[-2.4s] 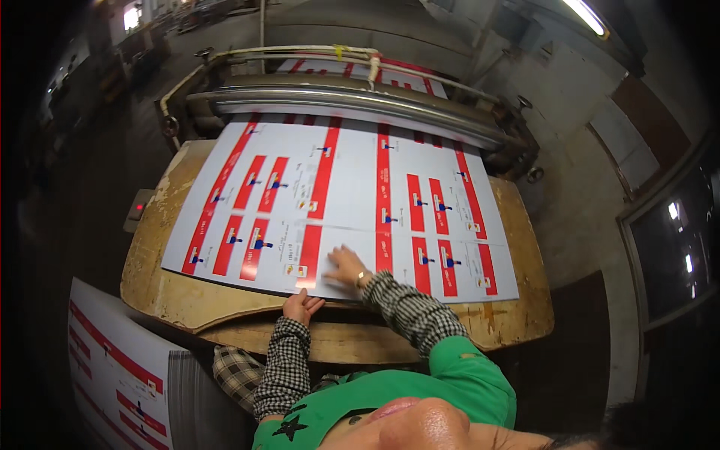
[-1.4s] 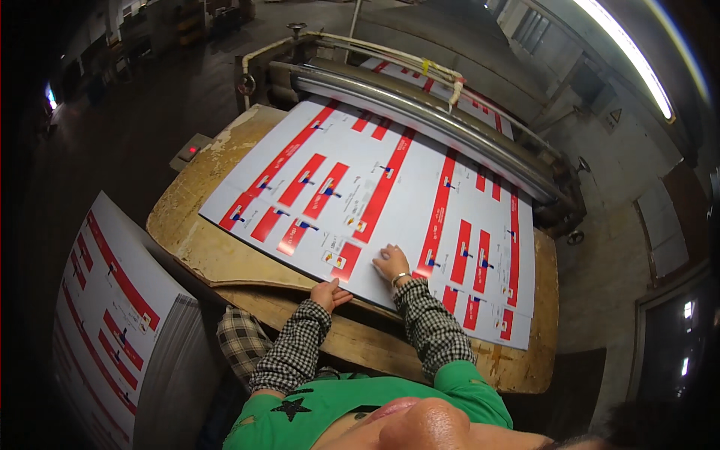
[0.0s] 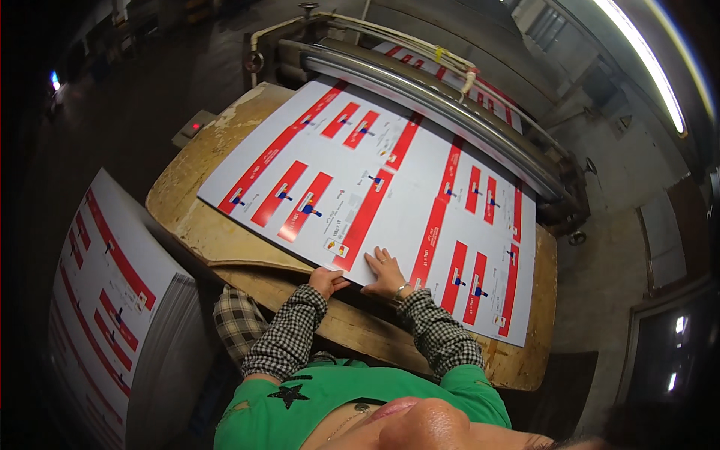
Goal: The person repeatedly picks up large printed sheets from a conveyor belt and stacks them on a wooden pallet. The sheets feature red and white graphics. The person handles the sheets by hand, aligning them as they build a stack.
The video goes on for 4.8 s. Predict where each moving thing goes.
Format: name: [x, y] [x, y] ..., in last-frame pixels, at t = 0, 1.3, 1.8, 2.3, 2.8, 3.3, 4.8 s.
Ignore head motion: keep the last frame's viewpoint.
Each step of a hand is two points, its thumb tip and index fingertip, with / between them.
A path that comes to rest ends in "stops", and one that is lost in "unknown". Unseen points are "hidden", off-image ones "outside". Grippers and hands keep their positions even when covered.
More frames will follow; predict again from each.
right hand: [363, 287]/[368, 258] [377, 271]/[375, 256] [373, 276]/[375, 265] [367, 286]/[369, 256] [371, 280]/[370, 268] [365, 289]/[368, 254] [369, 284]/[370, 261]

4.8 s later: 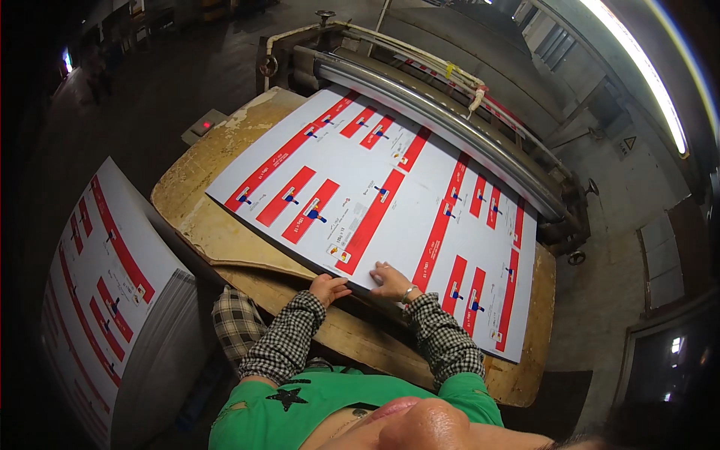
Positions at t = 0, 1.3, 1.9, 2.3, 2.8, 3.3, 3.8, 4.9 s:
red and white printed sheet: hidden [406, 197] [420, 173] hidden hidden hidden hidden hidden
left hand: [345, 277]/[345, 278] [336, 274]/[338, 275] [335, 270]/[339, 270] [333, 272]/[335, 274] [327, 268]/[331, 272] [327, 270]/[327, 271] [323, 271]/[323, 268] [244, 261]/[250, 258]
right hand: [372, 292]/[374, 270] [375, 271]/[374, 263] [362, 279]/[368, 255] [372, 270]/[369, 265] [362, 271]/[365, 263] [353, 284]/[355, 267] [350, 283]/[354, 271] [357, 254]/[367, 252]

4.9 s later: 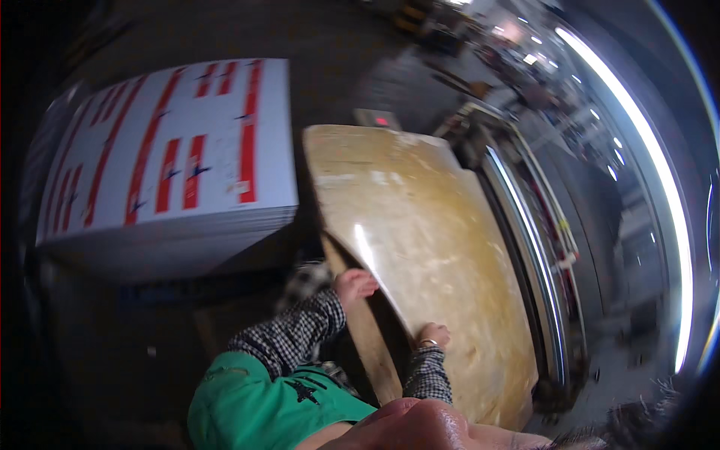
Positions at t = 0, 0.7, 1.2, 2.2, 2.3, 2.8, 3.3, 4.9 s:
batch of red and white printed sheets: [169, 141] [141, 141] [140, 131] [152, 122] [154, 121] [152, 122] [175, 151] [240, 276]
left hand: [368, 275]/[370, 275] [135, 206]/[138, 224] [134, 207]/[138, 229] [133, 208]/[136, 224] [132, 211]/[138, 222] [127, 198]/[139, 221] [125, 261]/[152, 260] [154, 348]/[166, 347]
right hand: [431, 325]/[437, 328] [305, 199]/[322, 203] [299, 174]/[305, 174] [289, 163]/[288, 166] [289, 158]/[288, 163] [281, 193]/[280, 201] [355, 231]/[347, 236] [459, 416]/[451, 413]

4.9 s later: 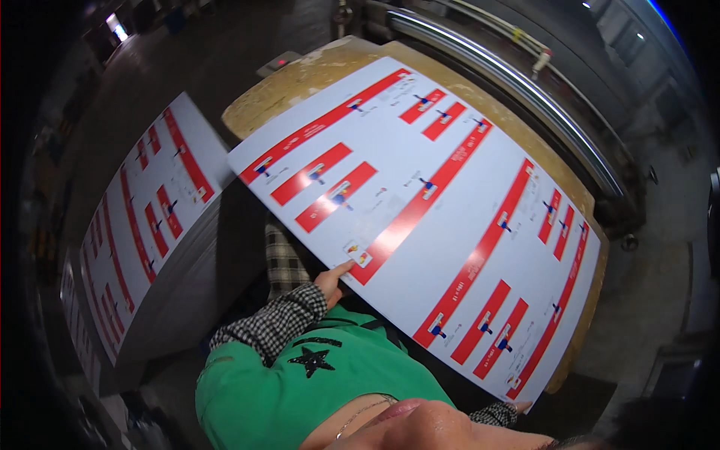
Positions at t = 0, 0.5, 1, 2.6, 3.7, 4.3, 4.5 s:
batch of red and white printed sheets: [450, 214] [440, 202] [464, 194] [445, 210] [451, 212] [452, 207] [444, 204]
left hand: [350, 264]/[355, 262] [229, 151]/[229, 164] [243, 119]/[236, 115] [331, 277]/[339, 285] [345, 259]/[356, 257] [343, 256]/[345, 256] [347, 258]/[347, 261]
right hand: [540, 384]/[533, 379] [544, 375]/[535, 371] [569, 385]/[570, 389] [520, 410]/[504, 410] [525, 397]/[511, 400] [520, 394]/[508, 401] [514, 399]/[511, 403]

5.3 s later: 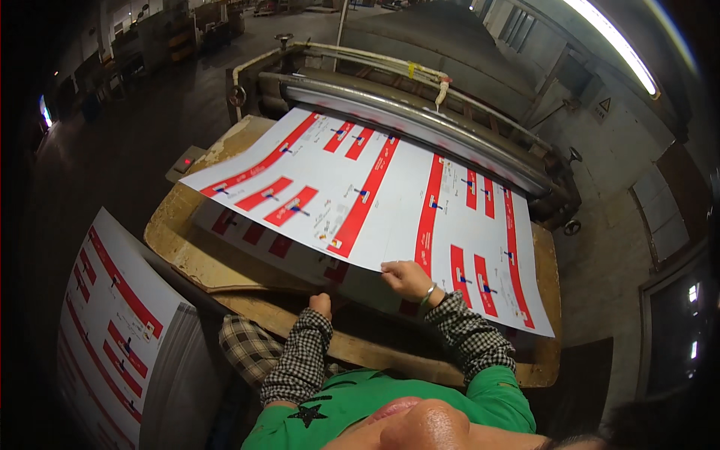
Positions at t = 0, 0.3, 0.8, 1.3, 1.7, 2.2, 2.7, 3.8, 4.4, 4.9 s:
red and white printed sheet: [394, 202] [397, 206] [412, 156] hidden hidden hidden hidden hidden hidden hidden
red and white printed sheet: hidden hidden hidden [399, 205] [403, 187] hidden hidden hidden hidden hidden
left hand: [328, 292]/[333, 297] [334, 287]/[337, 288] [338, 289]/[339, 289] [329, 292]/[333, 294] [334, 283]/[337, 287] [336, 291]/[338, 293] [334, 286]/[338, 290] [335, 292]/[339, 296] [344, 291]/[347, 292] [335, 293]/[339, 298]
right hand: [384, 280]/[384, 276] [377, 293]/[381, 288] [365, 302]/[367, 277] [377, 289]/[376, 282] [375, 260]/[380, 254] [373, 288]/[367, 277] [376, 290]/[371, 279] [373, 296]/[365, 284] [371, 297]/[364, 271] [370, 296]/[365, 284]

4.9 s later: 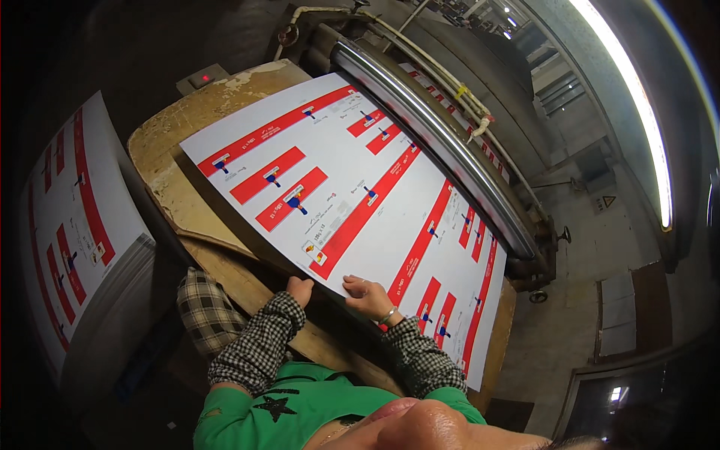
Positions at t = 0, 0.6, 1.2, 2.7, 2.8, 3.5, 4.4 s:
right hand: [350, 297]/[348, 282] [336, 305]/[341, 275] [344, 300]/[343, 288] [336, 295]/[345, 264] [330, 309]/[339, 267] [347, 299]/[346, 285] [375, 280]/[368, 270]

